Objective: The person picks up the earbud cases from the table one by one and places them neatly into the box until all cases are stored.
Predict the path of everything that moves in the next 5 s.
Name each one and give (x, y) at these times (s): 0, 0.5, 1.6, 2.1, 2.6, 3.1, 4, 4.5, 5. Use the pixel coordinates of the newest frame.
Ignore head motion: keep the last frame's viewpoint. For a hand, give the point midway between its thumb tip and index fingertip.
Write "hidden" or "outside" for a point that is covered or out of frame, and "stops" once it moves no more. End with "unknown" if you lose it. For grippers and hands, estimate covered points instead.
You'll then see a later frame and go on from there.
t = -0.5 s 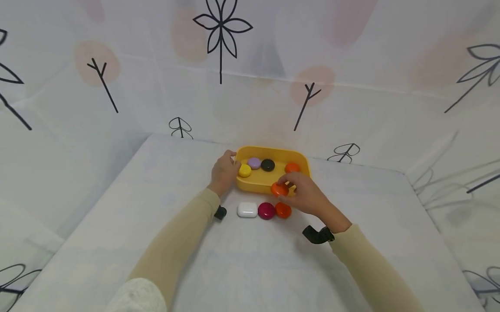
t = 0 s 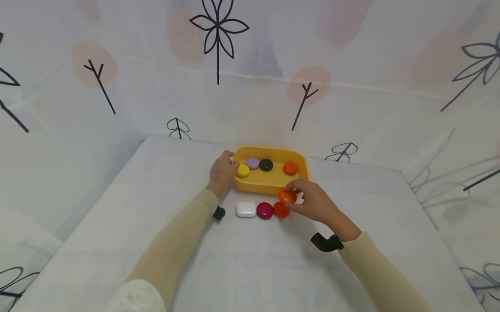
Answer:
round orange earbud case: (287, 196) (295, 202) (298, 210) stops
right hand: (293, 199) (300, 205) (304, 213) (303, 212) (305, 207) (309, 192) (298, 170) (293, 167) (293, 169)

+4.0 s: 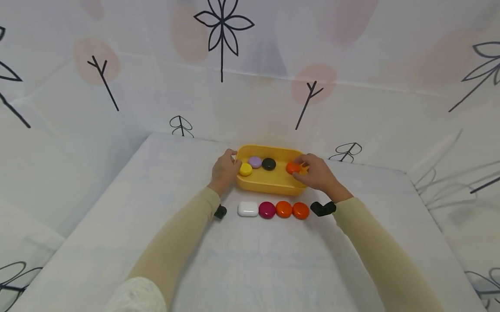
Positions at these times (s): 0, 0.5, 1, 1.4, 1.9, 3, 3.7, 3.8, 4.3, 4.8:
right hand: (301, 169) (297, 166) (296, 169) (297, 170) (296, 169) (298, 168) (293, 168) (291, 167) (288, 166) (284, 168)

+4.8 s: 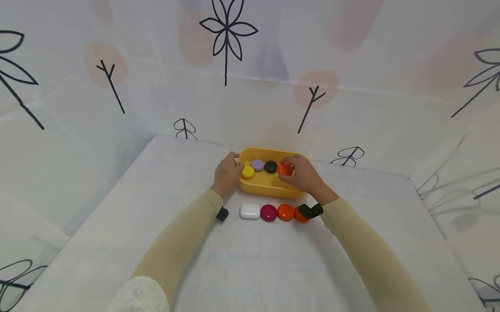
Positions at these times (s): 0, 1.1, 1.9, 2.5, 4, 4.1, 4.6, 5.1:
round orange earbud case: (285, 170) (267, 195) (254, 225) (251, 230) stops
right hand: (286, 171) (268, 198) (256, 229) (252, 235) (254, 223) (254, 220) (257, 201) (258, 184)

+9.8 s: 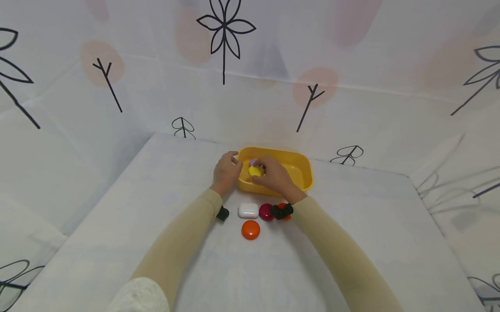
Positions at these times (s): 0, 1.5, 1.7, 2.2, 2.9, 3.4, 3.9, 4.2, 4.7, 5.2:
round yellow earbud case: (256, 172) (261, 188) (263, 192) (266, 203) (269, 221) (271, 228) stops
right hand: (261, 172) (267, 190) (268, 194) (271, 207) (273, 226) (273, 232) (274, 234) (274, 235) (273, 233) (277, 212)

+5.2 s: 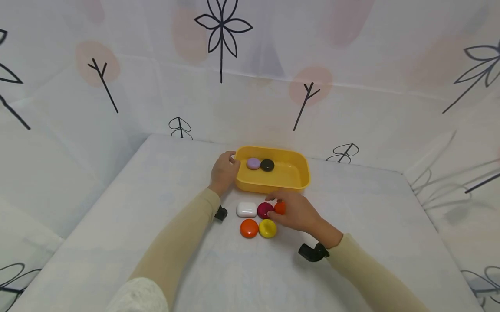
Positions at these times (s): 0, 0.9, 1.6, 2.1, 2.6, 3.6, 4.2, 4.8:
right hand: (275, 209) (275, 170) (276, 163) (275, 164) (273, 165) (274, 164) (277, 166) (280, 169)

